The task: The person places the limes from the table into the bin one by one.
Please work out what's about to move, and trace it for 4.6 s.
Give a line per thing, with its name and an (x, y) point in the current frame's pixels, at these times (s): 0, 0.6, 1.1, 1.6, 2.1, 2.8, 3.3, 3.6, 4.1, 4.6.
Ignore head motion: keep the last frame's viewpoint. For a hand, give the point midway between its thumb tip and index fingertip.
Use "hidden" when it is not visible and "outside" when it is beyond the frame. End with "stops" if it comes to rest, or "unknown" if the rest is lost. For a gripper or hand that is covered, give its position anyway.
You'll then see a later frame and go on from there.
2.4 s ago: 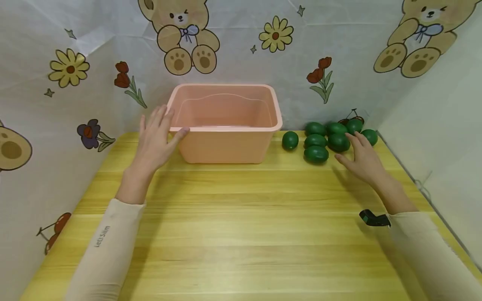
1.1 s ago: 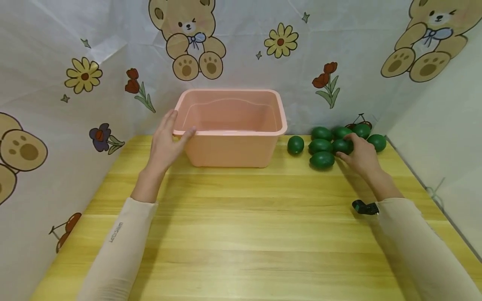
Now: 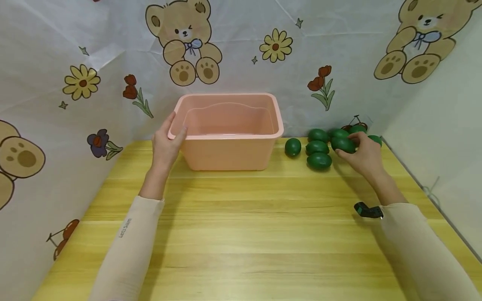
green lime: (343, 145) (301, 118) (272, 118) (247, 127) (214, 139) stops
green lime: (319, 161) (319, 161) (319, 161) (319, 161) (319, 161) (317, 162) (317, 162) (318, 161) (316, 155) (303, 125)
right hand: (348, 144) (305, 117) (275, 116) (289, 124) (313, 142) (320, 158) (320, 158) (320, 160) (318, 155) (305, 123)

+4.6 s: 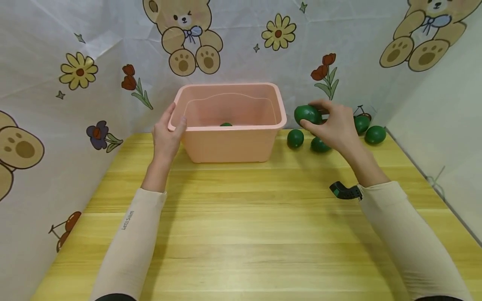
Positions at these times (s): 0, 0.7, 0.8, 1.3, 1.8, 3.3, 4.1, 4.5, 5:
green lime: (307, 115) (277, 104) (273, 106) (241, 116) (214, 125) hidden hidden hidden hidden
green lime: (320, 145) (320, 145) (320, 145) (320, 145) (320, 145) (318, 140) (319, 118) (306, 103) (278, 98)
right hand: (308, 113) (278, 101) (273, 104) (282, 110) (309, 119) (321, 144) (328, 121) (316, 105) (280, 105)

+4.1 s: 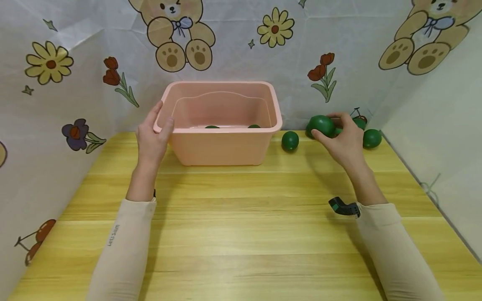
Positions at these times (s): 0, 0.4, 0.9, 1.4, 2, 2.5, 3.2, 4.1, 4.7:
green lime: (322, 126) (311, 112) (280, 109) hidden hidden hidden hidden hidden hidden
green lime: (290, 141) (290, 141) (290, 141) (290, 141) (290, 141) (290, 141) (290, 140) (302, 113) (287, 103)
right hand: (325, 124) (314, 107) (276, 107) (275, 108) (292, 109) (295, 124) (292, 137) (304, 110) (289, 101)

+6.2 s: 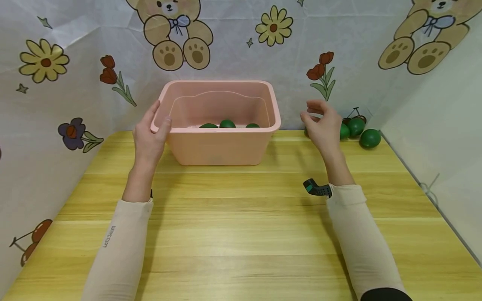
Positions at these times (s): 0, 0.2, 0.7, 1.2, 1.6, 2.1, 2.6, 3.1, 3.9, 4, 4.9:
green lime: (307, 133) (307, 133) (314, 130) (312, 130) (308, 133) (306, 134) (304, 117) (299, 99) (197, 125) stops
right hand: (309, 107) (318, 109) (323, 121) (316, 127) (315, 129) (313, 129) (310, 113) (305, 96) (274, 107) (275, 107) (312, 108)

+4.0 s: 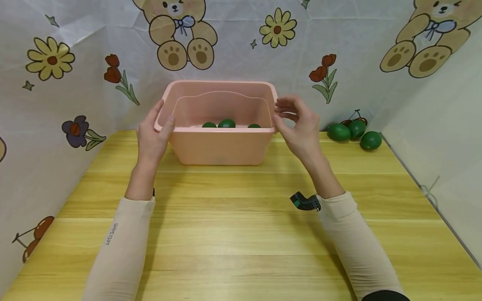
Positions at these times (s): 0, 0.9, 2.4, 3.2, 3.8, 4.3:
green lime: (339, 132) (339, 132) (339, 130) (329, 133) (327, 118) (307, 104)
right hand: (279, 108) (314, 109) (342, 127) (334, 130) (331, 113) (310, 102)

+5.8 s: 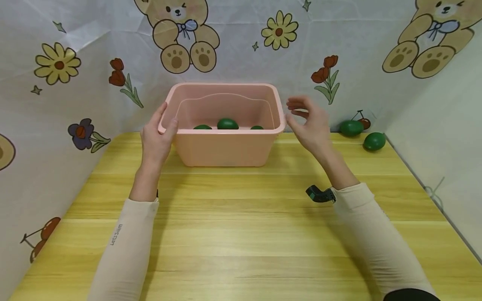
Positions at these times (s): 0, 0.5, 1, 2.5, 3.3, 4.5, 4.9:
green lime: (374, 141) (374, 141) hidden (370, 140) (334, 102) (258, 119) hidden
right hand: (291, 106) (327, 111) (356, 118) (371, 136) (333, 96) (261, 95) (287, 92)

